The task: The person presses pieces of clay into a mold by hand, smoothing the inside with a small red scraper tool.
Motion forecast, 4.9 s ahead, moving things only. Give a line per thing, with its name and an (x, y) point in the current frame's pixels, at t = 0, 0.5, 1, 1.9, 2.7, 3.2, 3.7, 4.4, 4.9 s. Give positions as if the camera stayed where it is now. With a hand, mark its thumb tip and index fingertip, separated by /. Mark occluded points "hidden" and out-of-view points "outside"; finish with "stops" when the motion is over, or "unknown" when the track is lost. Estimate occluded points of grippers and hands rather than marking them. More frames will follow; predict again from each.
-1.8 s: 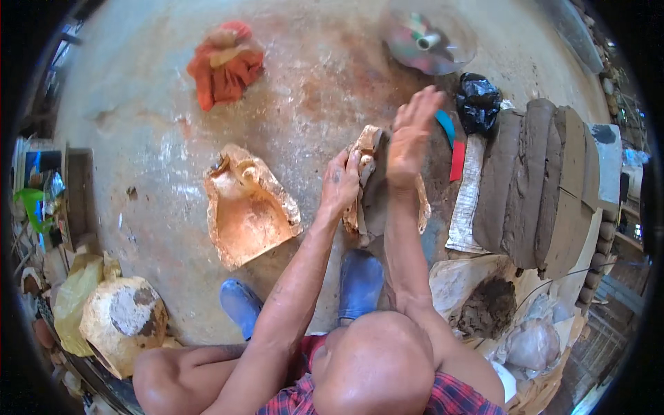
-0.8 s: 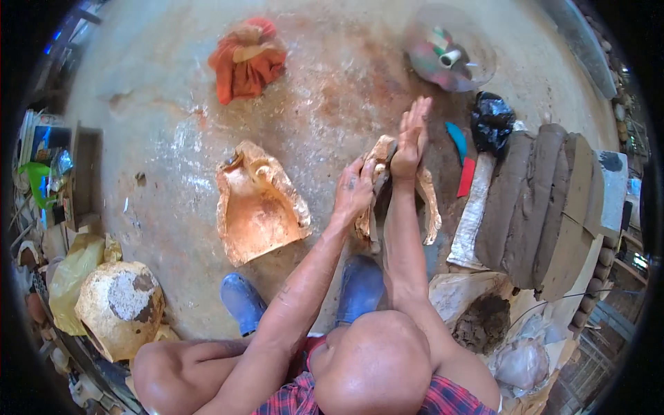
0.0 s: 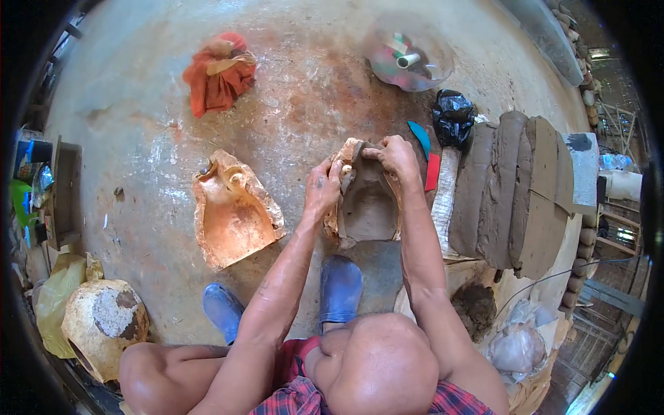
left hand: (340, 160)/(343, 162) (345, 158)/(346, 162) (356, 158)/(352, 163) (355, 157)/(352, 160) (347, 156)/(346, 158) (353, 157)/(349, 164) (353, 159)/(350, 165) (349, 158)/(347, 163) (347, 158)/(347, 162)
right hand: (365, 154)/(380, 155) (369, 157)/(385, 151) (381, 157)/(385, 150) (382, 179)/(387, 155) (379, 156)/(386, 140) (378, 155)/(388, 152) (380, 161)/(385, 152) (372, 172)/(382, 142) (364, 178)/(365, 164)

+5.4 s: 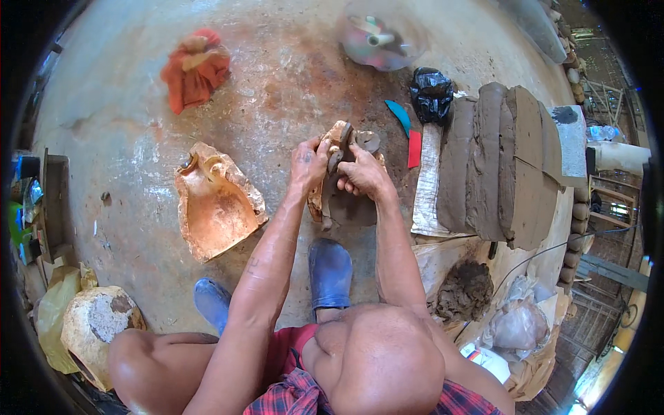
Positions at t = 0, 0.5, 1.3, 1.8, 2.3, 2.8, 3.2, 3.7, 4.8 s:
small red scraper: (414, 148) (414, 148) (414, 148) (412, 144) (370, 125) (364, 127) (360, 126) (360, 134) (375, 143)
left hand: (326, 140)/(326, 145) (326, 141)/(323, 151) (334, 171)/(310, 124) (334, 169)/(313, 118) (342, 146)/(329, 125) (337, 145)/(331, 131) (337, 144)/(332, 129) (333, 140)/(327, 131) (365, 161)/(359, 149)
right hand: (340, 166)/(342, 148) (390, 166)/(392, 150) (440, 283)/(459, 275) (406, 148)/(417, 147) (374, 129)/(370, 123) (373, 133)/(366, 122) (367, 131)/(363, 121) (374, 129)/(368, 124) (377, 138)/(370, 136)

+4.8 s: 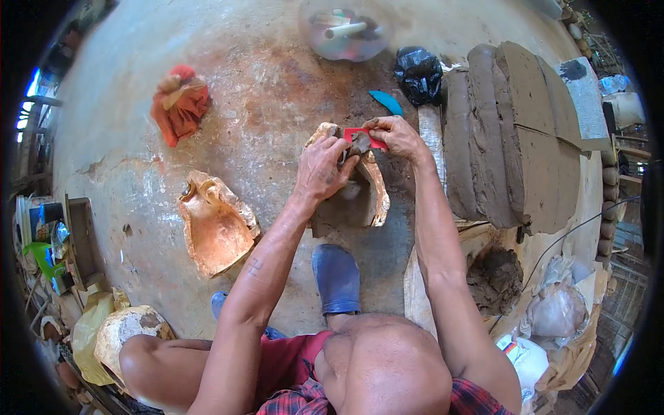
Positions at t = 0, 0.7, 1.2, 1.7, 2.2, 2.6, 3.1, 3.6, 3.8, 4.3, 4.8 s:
clay-lined plaster mold half: (348, 183) (341, 179) (341, 179) (338, 181) (341, 175) stops
small red scraper: (365, 138) (460, 207) (408, 179) (328, 181) (297, 186) (300, 183) (309, 192) (341, 219) (354, 222) (400, 219) (419, 179)
small rolled piece of clay: hidden hidden hidden hidden hidden hidden (309, 199) (316, 201) (307, 209) (290, 228) (289, 210)
small clay scrap: (360, 142) (434, 190) hidden hidden hidden hidden hidden hidden hidden hidden hidden
left hand: (356, 159)/(348, 147) (428, 201)/(426, 188) (300, 185)/(288, 175) (287, 165)/(291, 155) (313, 199)/(306, 190) (321, 200)/(306, 191) (318, 202)/(308, 194) (326, 206)/(317, 200) (322, 211)/(314, 205) (309, 216)/(307, 218) (262, 198)/(289, 191)
right hand: (370, 132)/(363, 131) (468, 207)/(469, 203) (424, 183)/(424, 174) (340, 187)/(337, 177) (309, 194)/(306, 184) (310, 193)/(307, 184) (320, 203)/(322, 200) (348, 219)/(351, 214) (364, 217)/(367, 211) (406, 225)/(410, 215) (381, 216)/(388, 196)

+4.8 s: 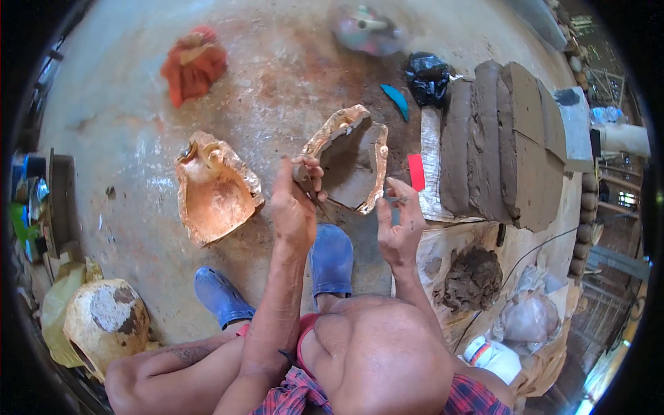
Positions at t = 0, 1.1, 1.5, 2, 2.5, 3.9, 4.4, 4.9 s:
clay-lined plaster mold half: (348, 160) (348, 160) (348, 160) (348, 160) (348, 160) (319, 145) stops
small rolled piece of clay: (304, 178) (310, 173) (306, 169) hidden hidden hidden hidden (385, 216)
left hand: (279, 161)/(305, 160) (302, 136)/(321, 132) (272, 132)/(292, 108) (288, 121)/(319, 83) (335, 103)/(319, 82) (277, 143)/(279, 157) (276, 145)/(280, 152) (275, 142)/(281, 150)
right hand: (390, 196)/(397, 178) (339, 183)/(343, 148) (293, 217)/(307, 123) (295, 177)/(323, 87) (409, 197)/(416, 175) (366, 203)/(389, 178) (379, 188)/(408, 168) (382, 191)/(414, 175)

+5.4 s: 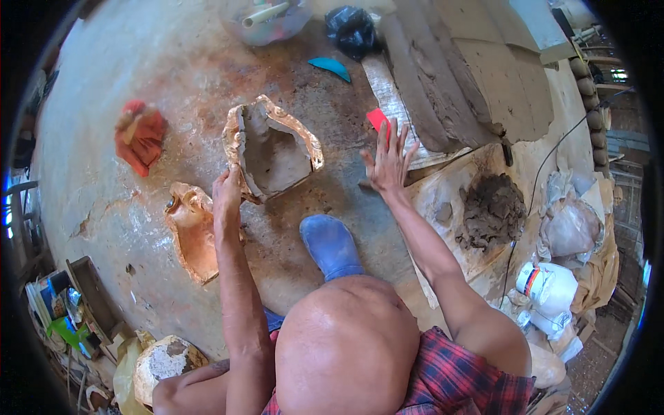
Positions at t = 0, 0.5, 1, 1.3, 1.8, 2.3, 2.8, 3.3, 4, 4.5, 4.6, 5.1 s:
clay-lined plaster mold half: (272, 149) (276, 147) (279, 147) (293, 153) (302, 160) (301, 165) (306, 166) (305, 161) (305, 163) (306, 161) stops
small rolled piece of clay: (369, 187) (370, 187) (368, 236) (395, 186) (332, 98) (296, 98) (298, 98) (307, 104) (309, 116) hidden hidden hidden
left hand: (235, 166)/(247, 170) (236, 160)/(244, 165) (243, 150)/(245, 158) (264, 133)/(262, 134) (273, 134)/(272, 130) (287, 144)/(285, 131) (299, 133)/(285, 125) (297, 125)/(293, 121) (303, 115)/(290, 118) (306, 118)/(295, 121) (306, 116)/(295, 120) (307, 119)/(290, 116)
right hand: (356, 161)/(382, 130) (357, 163)/(378, 132) (376, 243)/(375, 226) (391, 198)/(394, 186) (332, 101)/(337, 85) (291, 105)/(298, 95) (288, 107)/(297, 94) (306, 103)/(312, 89) (308, 117)/(315, 118) (307, 117)/(315, 113) (311, 113)/(318, 109) (360, 123)/(360, 124)

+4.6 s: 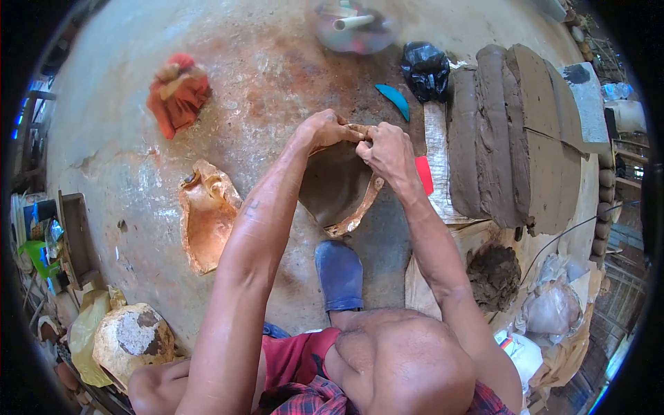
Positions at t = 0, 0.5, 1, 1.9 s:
clay-lined plaster mold half: (340, 181) (344, 179) (342, 178) (329, 163)
left hand: (360, 140)/(345, 138) (358, 142)/(341, 132) (355, 137)/(337, 137) (286, 150)/(298, 153)
right hand: (367, 140)/(374, 138) (408, 166)/(406, 166) (404, 157)/(399, 159) (450, 256)/(460, 247)

